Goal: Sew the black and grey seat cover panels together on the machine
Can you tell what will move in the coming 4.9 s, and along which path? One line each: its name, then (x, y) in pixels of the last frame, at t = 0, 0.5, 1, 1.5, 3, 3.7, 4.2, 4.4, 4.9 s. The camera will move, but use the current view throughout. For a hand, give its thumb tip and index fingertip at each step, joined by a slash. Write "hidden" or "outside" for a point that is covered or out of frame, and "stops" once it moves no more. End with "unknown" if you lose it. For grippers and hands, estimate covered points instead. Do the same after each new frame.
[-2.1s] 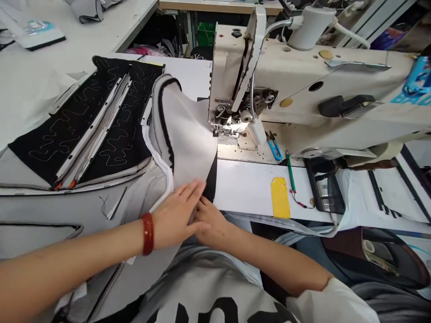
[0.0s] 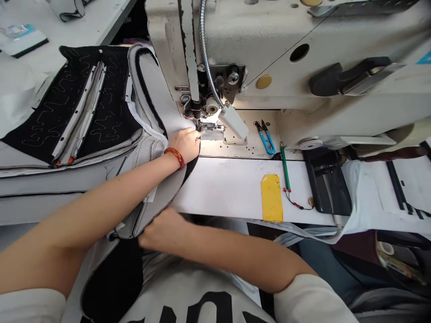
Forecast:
black and grey seat cover: (111, 166) (106, 170) (113, 161) (95, 169) (122, 153) (124, 143) (125, 138) (120, 140) (117, 138)
left hand: (195, 142)/(197, 140) (185, 167)/(195, 157) (189, 148)/(198, 141) (172, 179)/(189, 163) (185, 151)/(190, 147) unknown
right hand: (152, 223)/(152, 229) (160, 221)/(160, 228) (157, 212)/(158, 218) (160, 212)/(158, 208) (192, 172)/(186, 168) (183, 175)/(182, 174) (188, 169)/(187, 169) (192, 172)/(187, 169) (181, 173)/(166, 153)

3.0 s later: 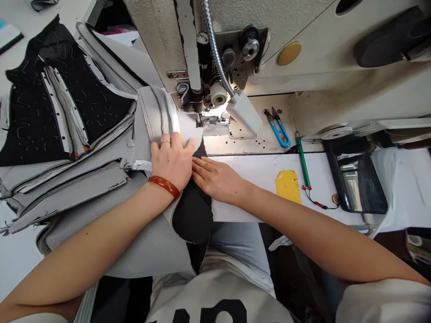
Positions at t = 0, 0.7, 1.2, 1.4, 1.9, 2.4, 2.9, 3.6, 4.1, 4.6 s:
black and grey seat cover: (114, 161) (115, 149) (116, 143) (110, 146) (105, 145) (108, 144) (105, 141) (108, 144) stops
right hand: (196, 175)/(189, 170) (187, 179)/(185, 177) (191, 171)/(190, 171) (196, 173)/(190, 170) (184, 177)/(165, 155) (184, 256)/(159, 229) (179, 226)/(173, 209) (181, 217)/(175, 203) stops

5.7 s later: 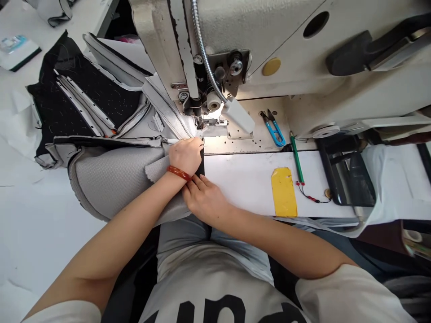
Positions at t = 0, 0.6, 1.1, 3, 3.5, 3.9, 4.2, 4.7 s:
black and grey seat cover: (121, 133) (122, 128) (124, 117) (100, 83) (35, 84) (94, 131) (97, 133) (108, 121)
left hand: (199, 146)/(201, 147) (193, 145)/(201, 138) (197, 139)/(200, 140) (167, 164)/(181, 158) unknown
right hand: (186, 192)/(182, 184) (197, 174)/(191, 168) (194, 179)/(189, 168) (147, 104)/(161, 104) (113, 145)/(133, 145) (163, 216)/(171, 224) (180, 203)/(172, 201) (191, 175)/(188, 177)

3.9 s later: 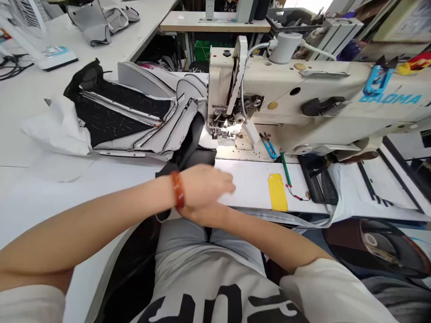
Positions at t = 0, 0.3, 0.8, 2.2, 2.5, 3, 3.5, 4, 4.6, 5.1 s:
black and grey seat cover: (152, 126) (148, 128) (156, 121) (154, 120) (154, 118) (149, 112) (150, 113) (149, 112) (151, 111) (157, 116)
right hand: (189, 198)/(190, 209) (199, 193)/(191, 191) (207, 172)/(203, 175) (215, 148)/(211, 152) (213, 146)/(210, 149) (215, 145)/(212, 140) (213, 145)/(211, 139) (215, 144)/(210, 140) (217, 149)/(213, 152) (218, 158)/(213, 158)

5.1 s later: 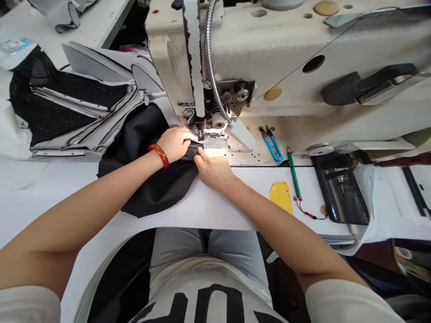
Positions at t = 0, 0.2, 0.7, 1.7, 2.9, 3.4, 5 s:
black and grey seat cover: (114, 121) (117, 121) (118, 121) (110, 124) (60, 147) (84, 162) (88, 158)
left hand: (191, 140)/(198, 141) (188, 140)/(198, 143) (191, 139)/(196, 144) (198, 147)/(199, 150) (127, 186)/(149, 176) (187, 147)/(194, 146) unknown
right hand: (205, 165)/(200, 164) (205, 166)/(201, 163) (204, 162)/(199, 161) (201, 161)/(197, 163) (155, 188)/(155, 171) (168, 196)/(161, 178) (135, 199)/(145, 185)

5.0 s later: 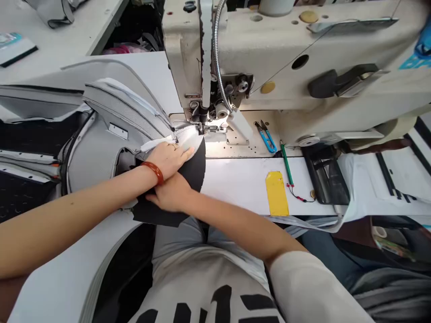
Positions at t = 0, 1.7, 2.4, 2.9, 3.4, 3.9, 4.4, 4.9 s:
black and grey seat cover: (94, 148) (95, 138) (84, 147) (92, 145) (103, 146) (112, 139) (120, 130) (124, 122)
right hand: (140, 188)/(148, 176) (156, 182)/(154, 164) (151, 210)/(158, 202) (142, 141)/(147, 147) (172, 200)/(165, 188) (178, 187)/(174, 177) (185, 174)/(186, 175) (184, 173)/(182, 174)

